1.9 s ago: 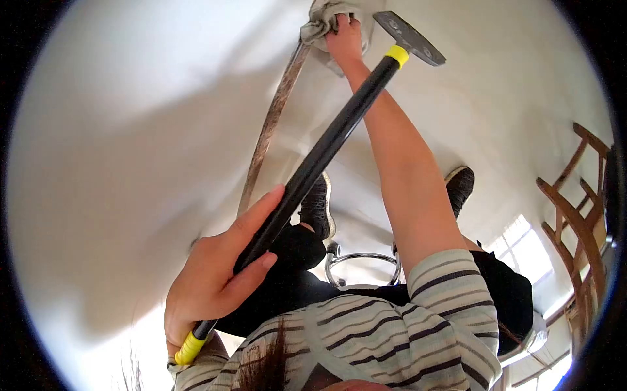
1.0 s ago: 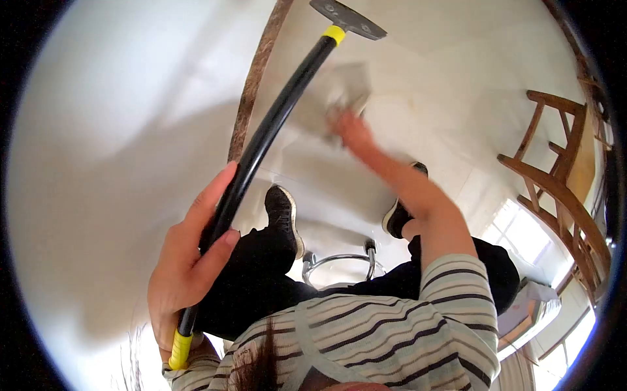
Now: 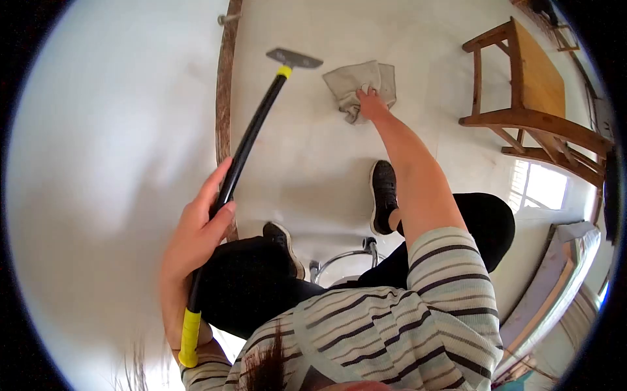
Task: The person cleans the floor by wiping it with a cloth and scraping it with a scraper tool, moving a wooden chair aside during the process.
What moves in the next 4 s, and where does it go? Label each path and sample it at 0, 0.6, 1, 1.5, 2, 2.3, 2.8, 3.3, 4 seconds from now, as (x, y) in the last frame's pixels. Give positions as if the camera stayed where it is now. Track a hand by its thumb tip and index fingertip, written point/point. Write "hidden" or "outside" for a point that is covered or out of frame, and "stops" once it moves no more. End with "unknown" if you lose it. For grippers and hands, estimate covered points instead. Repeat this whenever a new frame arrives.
black and yellow long-handled scraper: (236, 171) (239, 193) (231, 267) (257, 136) (228, 111) (218, 94) (209, 96) (234, 77) (291, 112)
grey cleaning cloth: (359, 88) (385, 103) (446, 185) (403, 213) (417, 62) (394, 160) (389, 43) (376, 69) (380, 78)
left hand: (231, 210)/(228, 166) (249, 205)/(233, 156) (249, 295)/(234, 242) (282, 163)/(276, 119) (259, 117)/(251, 83) (241, 92)/(233, 64) (234, 87)/(226, 64) (245, 78)/(244, 51) (310, 94)/(310, 83)
right hand: (360, 107)/(359, 89) (414, 95)/(394, 76) (467, 204)/(470, 188) (394, 237)/(397, 221) (416, 77)/(418, 60) (391, 194)/(389, 182) (388, 63)/(386, 46) (383, 87)/(382, 72) (473, 386)/outside

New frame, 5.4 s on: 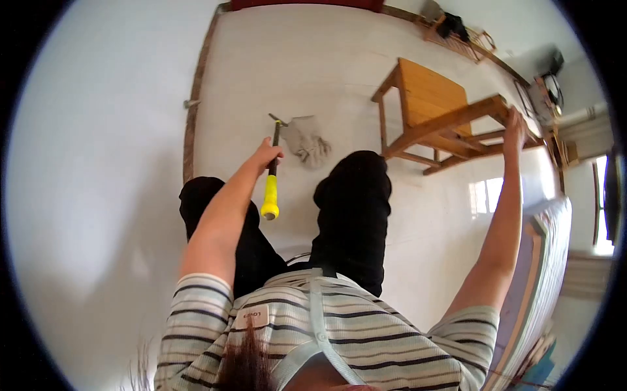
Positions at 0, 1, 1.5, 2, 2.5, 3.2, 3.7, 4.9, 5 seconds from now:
black and yellow long-handled scraper: (274, 158) (269, 186) stops
wooden chair: (438, 117) (436, 115) (449, 121) (468, 172) (462, 178) (482, 204) (478, 301) (457, 309) (458, 307)
left hand: (280, 151)/(268, 137) (272, 192)/(275, 196) (331, 135)/(324, 126) (470, 178)/(463, 190) (449, 205)/(442, 201) (432, 198)/(434, 204) (454, 272)/(451, 278) (429, 303)/(437, 293) (427, 300)/(433, 296)
right hand: (510, 114)/(512, 105) (512, 117)/(511, 114) (511, 115)/(509, 113) (500, 216)/(502, 213) (540, 250)/(536, 242) (564, 274)/(554, 275) (507, 385)/(498, 386) (494, 390)/(488, 387) outside

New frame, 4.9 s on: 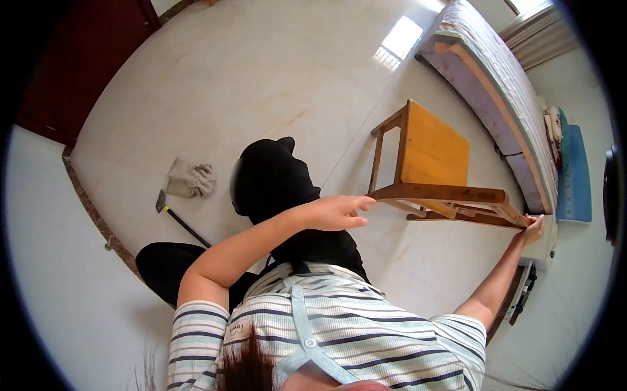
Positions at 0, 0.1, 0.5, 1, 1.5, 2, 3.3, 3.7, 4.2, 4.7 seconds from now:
black and yellow long-handled scraper: (202, 240) (202, 240) (202, 240) (202, 240) (202, 240) (198, 238) (142, 254) (145, 260) (169, 266) (170, 259)
grey cleaning cloth: (190, 179) (190, 179) (190, 179) (190, 179) (190, 179) (191, 174) (163, 155) (164, 179) (190, 149) (198, 141)
wooden chair: (433, 176) (434, 172) (393, 205) stops
left hand: (365, 222)/(372, 201) (356, 224)/(364, 211) (240, 257)/(240, 257) (162, 315)/(158, 311) (147, 257)/(148, 254) (204, 241)/(201, 237) (146, 257)/(144, 251) (148, 265)/(146, 259) (171, 278)/(166, 265) (172, 269)/(168, 256)
right hand: (543, 216)/(533, 218) (540, 219)/(533, 224) (357, 203)/(355, 195) (203, 174)/(194, 173) (190, 190)/(177, 180) (201, 180)/(191, 180) (166, 169)/(156, 168) (170, 186)/(163, 186) (199, 164)/(188, 161) (188, 231)/(174, 237)

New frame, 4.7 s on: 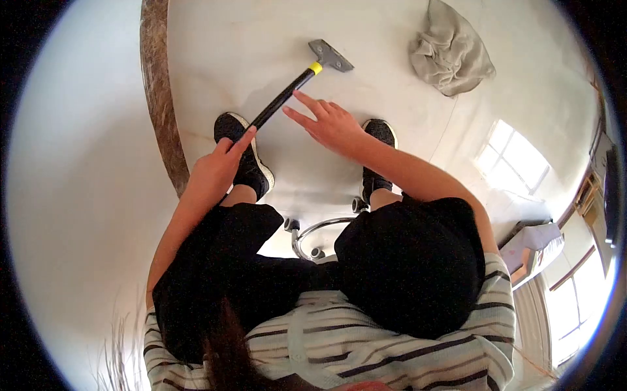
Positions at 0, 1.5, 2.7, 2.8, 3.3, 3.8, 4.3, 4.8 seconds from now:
black and yellow long-handled scraper: (245, 134) (243, 113) (241, 111) (245, 118) (225, 122) (264, 77) (586, 86) (436, 149)
left hand: (234, 159)/(248, 129) (226, 152)/(243, 116) (224, 153)/(249, 118) (229, 150)/(252, 116) (224, 153)/(242, 118) (337, 91)/(336, 58) unknown
right hand: (316, 125)/(287, 109) (296, 74)/(290, 62) (302, 77)/(298, 65) (304, 82)/(297, 71) (324, 113)/(315, 84) (342, 42)/(363, 8) unknown

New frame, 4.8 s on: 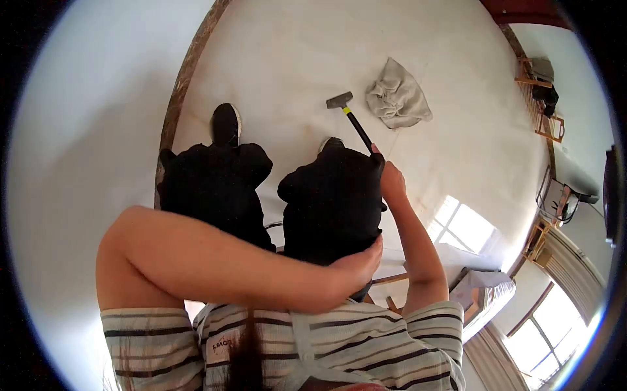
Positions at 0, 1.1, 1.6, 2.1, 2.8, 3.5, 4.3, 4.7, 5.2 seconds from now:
black and yellow long-handled scraper: (376, 156) (369, 136) (357, 127) hidden hidden hidden (368, 122) (362, 122) (362, 119)
left hand: (352, 274)/(372, 254) (343, 243)/(367, 217) (352, 237)/(375, 211) (355, 233)/(374, 206) (350, 231)/(369, 204) (354, 224)/(374, 193) (349, 229)/(369, 200) (352, 230)/(373, 201) (353, 230)/(374, 203)
right hand: (374, 165)/(376, 145) (369, 147)/(370, 127) (363, 161)/(366, 140) unknown

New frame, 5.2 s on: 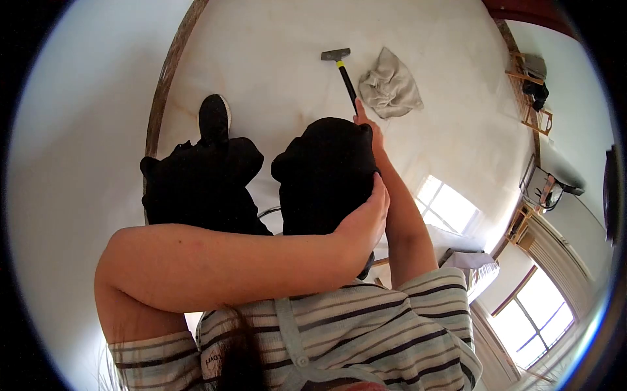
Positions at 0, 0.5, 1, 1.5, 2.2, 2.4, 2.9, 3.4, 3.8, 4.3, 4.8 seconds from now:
black and yellow long-handled scraper: (358, 111) (345, 115) (329, 112) (327, 108) (474, 109) (420, 63) outside outside outside outside outside
grey cleaning cloth: (389, 86) (389, 86) (389, 86) (389, 86) (389, 86) (389, 86) (394, 87) (291, 78) (347, 72) (286, 106) (415, 80)
left hand: (359, 232)/(377, 205) (357, 227)/(377, 199) (352, 226)/(374, 198) (364, 217)/(373, 194) (479, 185)/(468, 152) (453, 108)/(432, 76) (319, 15)/(308, 13) (330, 1)/outside outside (353, 11)/(327, 5) (353, 1)/(333, 0)
right hand: (357, 125)/(360, 98) (349, 141)/(354, 127) (347, 161)/(351, 154) (357, 161)/(358, 139) (517, 40)/(501, 31) (485, 44)/(441, 7) (381, 101)/(401, 87) (295, 107)/(293, 92) (352, 89)/(350, 78) (288, 121)/(281, 112) (411, 91)/(416, 81)

